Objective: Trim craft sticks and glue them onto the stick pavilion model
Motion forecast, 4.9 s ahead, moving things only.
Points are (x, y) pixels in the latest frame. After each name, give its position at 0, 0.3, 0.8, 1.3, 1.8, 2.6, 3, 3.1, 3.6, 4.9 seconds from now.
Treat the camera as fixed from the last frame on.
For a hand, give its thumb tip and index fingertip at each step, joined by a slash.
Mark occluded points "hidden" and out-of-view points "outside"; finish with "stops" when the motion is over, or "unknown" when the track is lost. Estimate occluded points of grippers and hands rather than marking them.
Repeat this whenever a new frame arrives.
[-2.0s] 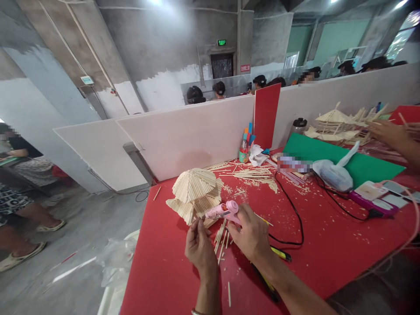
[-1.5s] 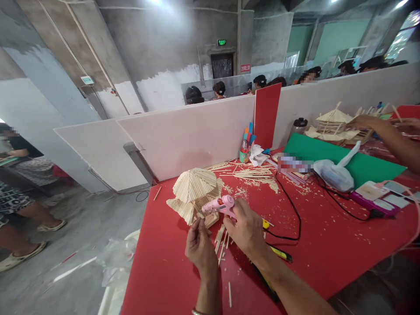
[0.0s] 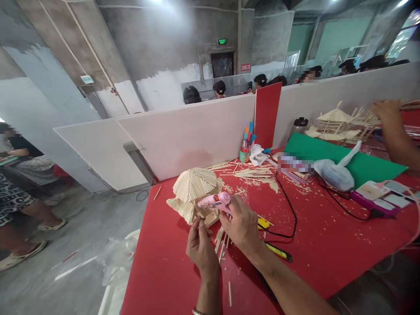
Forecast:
pink hot glue gun: (219, 201) (218, 200) (217, 201) (218, 201) (218, 202) (218, 202) (222, 203) (223, 204) (227, 208) (218, 200)
right hand: (224, 207)/(223, 204) (224, 206)/(222, 203) (223, 207)/(222, 201) (224, 207)/(222, 203) (225, 208)/(223, 205) (225, 208)/(223, 204) (229, 211)/(228, 208) (230, 211)/(229, 208) (234, 216)/(232, 213) (222, 206)/(222, 201)

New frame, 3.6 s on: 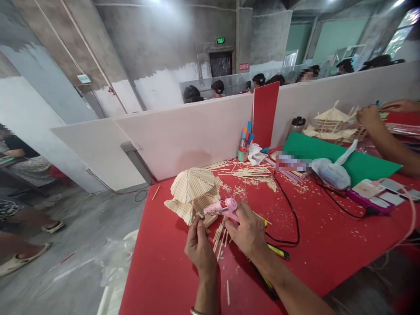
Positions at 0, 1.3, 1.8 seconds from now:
pink hot glue gun: (225, 207) (216, 200) (216, 201)
right hand: (232, 216)/(230, 212) (220, 206)/(220, 201) (221, 207)/(222, 204)

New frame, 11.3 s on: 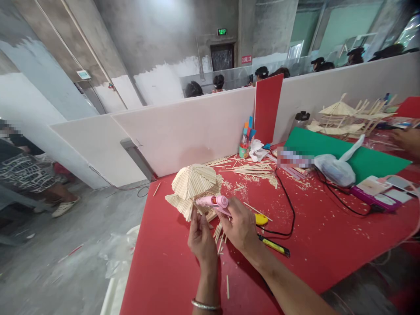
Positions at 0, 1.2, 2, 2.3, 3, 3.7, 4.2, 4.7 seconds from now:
pink hot glue gun: (217, 203) (217, 204) (227, 200) (235, 199) (221, 208) (247, 195) (258, 190) (263, 191)
short wooden craft stick: (197, 208) (197, 208) (198, 208) (199, 210) (198, 212) (198, 212) (204, 212) (208, 213)
left hand: (202, 214)/(195, 207) (203, 215)/(195, 207) (205, 216)/(199, 211) (206, 217)/(200, 213) (205, 218)/(201, 214) (203, 219)/(202, 215) (210, 217)/(209, 213) (212, 217)/(211, 213)
right hand: (219, 208)/(220, 207) (220, 208)/(222, 210) (227, 207)/(228, 203) (235, 207)/(235, 204) (225, 214)/(226, 211) (248, 203)/(251, 199) (262, 197)/(262, 194) (259, 205)/(265, 199)

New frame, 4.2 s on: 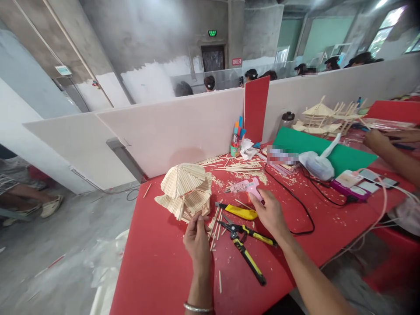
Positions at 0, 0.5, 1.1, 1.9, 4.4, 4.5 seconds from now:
short wooden craft stick: (196, 211) (200, 211) (202, 211) (200, 211) hidden (188, 216)
right hand: (252, 193)/(252, 191) (250, 201)/(256, 196) (246, 196)/(247, 194) (259, 199)/(256, 190) (212, 218)/(203, 209) (211, 222)/(205, 218)

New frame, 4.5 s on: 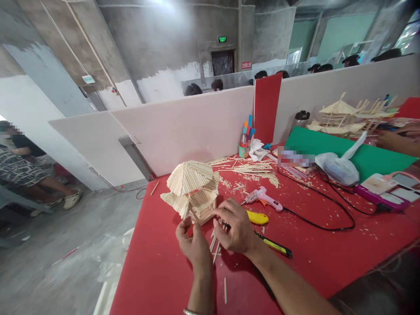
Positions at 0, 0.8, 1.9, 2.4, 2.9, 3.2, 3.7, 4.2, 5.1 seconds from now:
short wooden craft stick: (193, 215) (202, 218) (209, 215) (210, 217) (214, 216) (215, 216) (213, 218) stops
left hand: (196, 221)/(189, 219) (201, 219)/(198, 215) unknown
right hand: (217, 222)/(210, 218) (211, 215)/(209, 216) (216, 217)/(207, 213) (220, 217)/(210, 217) (222, 215)/(212, 213) (221, 212)/(215, 209) (219, 216)/(211, 216) (218, 220)/(213, 220) (218, 222)/(212, 218)

